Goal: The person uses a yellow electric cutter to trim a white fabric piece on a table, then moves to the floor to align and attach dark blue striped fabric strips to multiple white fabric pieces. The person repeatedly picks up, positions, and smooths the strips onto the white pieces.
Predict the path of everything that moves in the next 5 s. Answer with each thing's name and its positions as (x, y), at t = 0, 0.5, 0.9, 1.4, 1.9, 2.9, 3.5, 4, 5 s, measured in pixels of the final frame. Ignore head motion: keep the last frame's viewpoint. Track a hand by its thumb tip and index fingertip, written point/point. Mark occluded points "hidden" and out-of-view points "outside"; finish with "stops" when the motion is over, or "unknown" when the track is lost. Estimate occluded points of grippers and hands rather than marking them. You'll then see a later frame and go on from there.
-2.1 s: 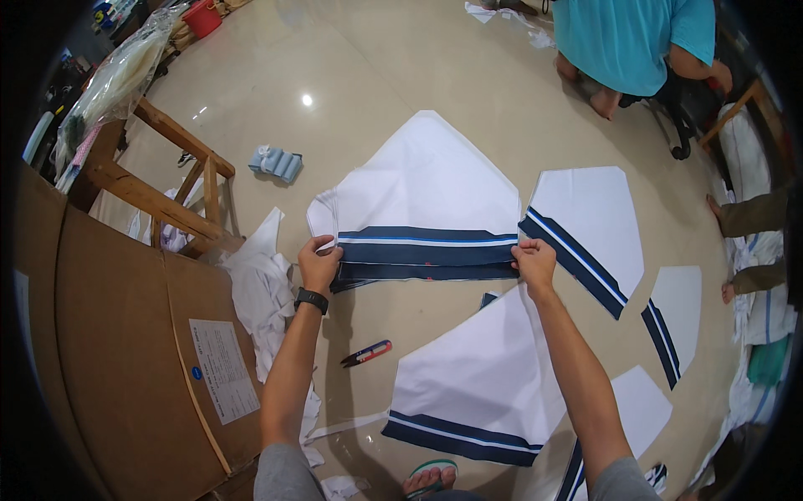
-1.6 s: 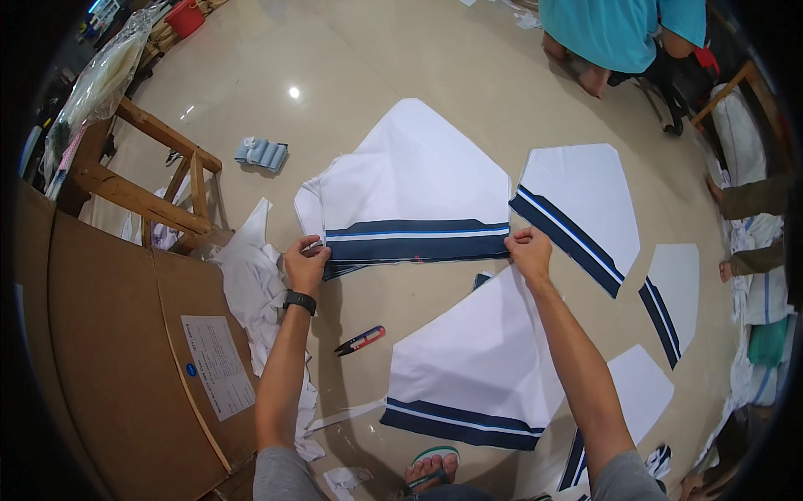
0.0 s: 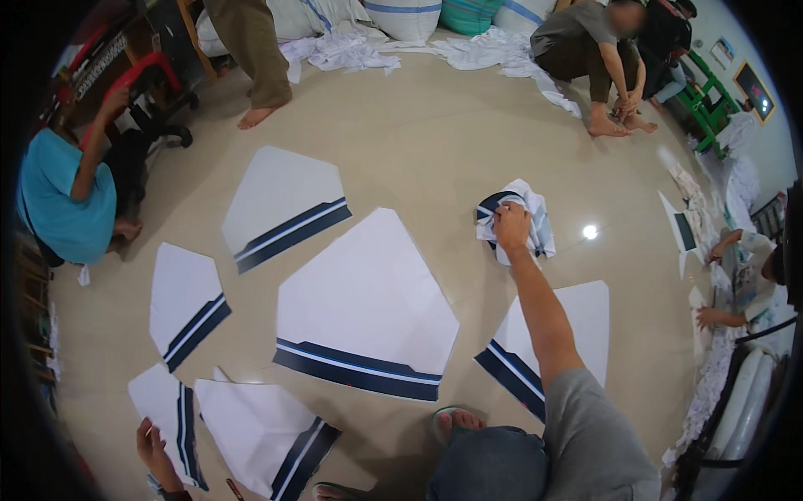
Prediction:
white fabric panel with navy striped band: (502, 210) (423, 276) (326, 310) (277, 378) (279, 358) (242, 456) (242, 499) (239, 475) (169, 459)
left hand: (151, 431)/(148, 423) (376, 317)/(343, 254) (246, 345)/(243, 307) (258, 325)/(247, 299) (296, 366)/(291, 362) outside unknown
right hand: (495, 216)/(498, 212) (420, 191)/(407, 209) (428, 206)/(409, 200) (361, 285)/(348, 280) (410, 346)/(404, 347) (301, 447)/(295, 430) (302, 488)/(291, 478) (315, 450)/(302, 439) (165, 360)/(167, 356)

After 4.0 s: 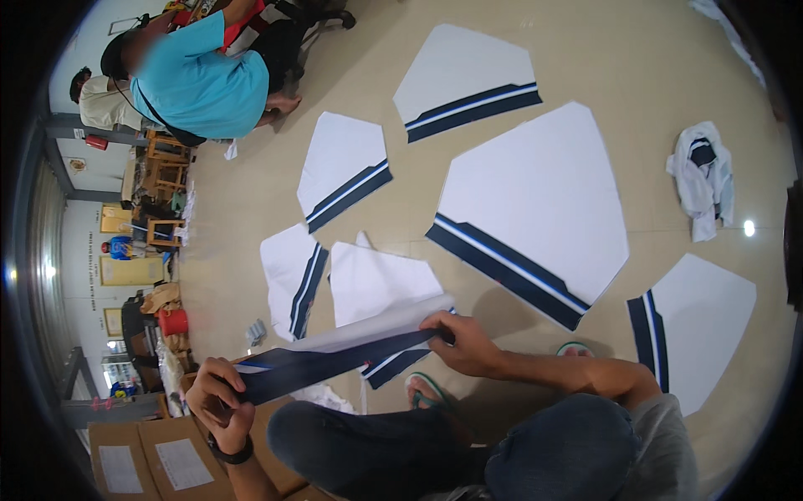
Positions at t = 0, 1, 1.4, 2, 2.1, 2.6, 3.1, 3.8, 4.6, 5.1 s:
white fabric panel with navy striped band: (341, 348) (242, 329) (301, 343) (271, 367) (260, 368) (248, 339) (214, 272) (258, 288) (264, 291) (265, 289)
left hand: (256, 405)/(237, 401) (271, 359)/(272, 359) (299, 361)/(302, 359) (287, 382)/(288, 375) (284, 390)/(283, 379) (272, 351)/(266, 346) (205, 301)/(200, 297) (292, 330)/(286, 321) (306, 342)/(303, 335) (306, 343)/(304, 336)
right hand: (433, 344)/(426, 329) (306, 219)/(310, 215) (398, 345)/(406, 341) (332, 324)/(319, 323) (323, 311)/(317, 308) (277, 254)/(276, 250) (210, 205)/(206, 202) (316, 242)/(311, 238) (337, 250)/(330, 249) (338, 253)/(333, 253)

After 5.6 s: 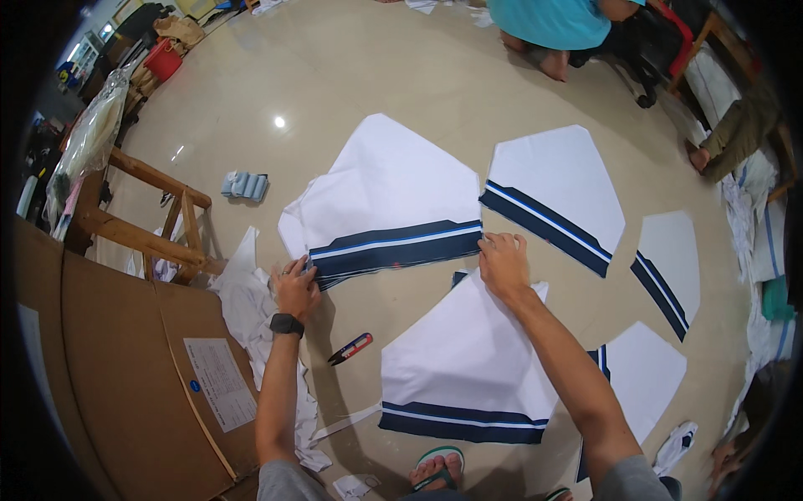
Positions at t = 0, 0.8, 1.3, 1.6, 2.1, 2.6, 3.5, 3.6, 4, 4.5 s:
white fabric panel with navy striped band: hidden (683, 442) (678, 442) (687, 445) (679, 490) (659, 487) (615, 290) (610, 253) (643, 121) (580, 157)
left hand: (310, 285)/(313, 269) (361, 294)/(365, 275) (548, 323)/(561, 303) (662, 416)/(673, 400) (665, 473)/(677, 460) (635, 475)/(653, 460) (538, 199)/(538, 194) (534, 155)/(533, 151) (553, 40)/(555, 42) (497, 148)/(503, 147)
right hand: (486, 257)/(482, 247) (672, 453)/(672, 456) (673, 448)/(677, 443) (685, 444)/(694, 439) (680, 480)/(687, 471) (665, 468)/(669, 461) (696, 265)/(694, 258) (691, 225)/(688, 221) (712, 154)/(707, 143) (620, 214)/(618, 204)

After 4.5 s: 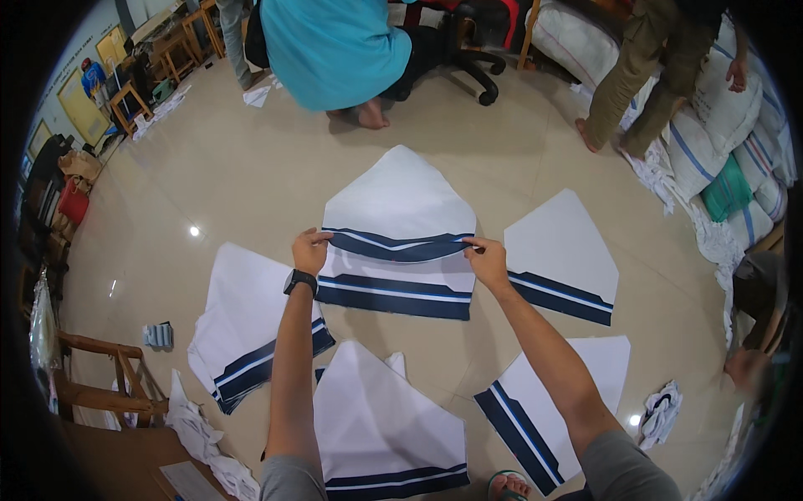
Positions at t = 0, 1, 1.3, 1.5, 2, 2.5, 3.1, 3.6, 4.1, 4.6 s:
white fabric panel with navy striped band: (399, 213) (397, 251) stops
white fabric panel with navy striped band: hidden hidden hidden hidden hidden (661, 405) (662, 406) (568, 408) outside (439, 485)
left hand: (321, 239)/(327, 235) (315, 286)/(312, 282) (316, 290)/(313, 286) (312, 292)/(310, 287) (290, 285)/(288, 283) (257, 272)/(256, 268) (244, 296)/(244, 291) (531, 427)/(553, 375) outside/(490, 460) (390, 495)/(382, 483)
right hand: (468, 247)/(464, 238) (469, 298)/(474, 297) (471, 303)/(476, 300) (468, 305)/(474, 302) (501, 383)/(502, 378) (646, 419)/(647, 420) (673, 404)/(673, 407) (587, 409)/(590, 402) (504, 480)/(505, 470) (528, 432)/(520, 425)

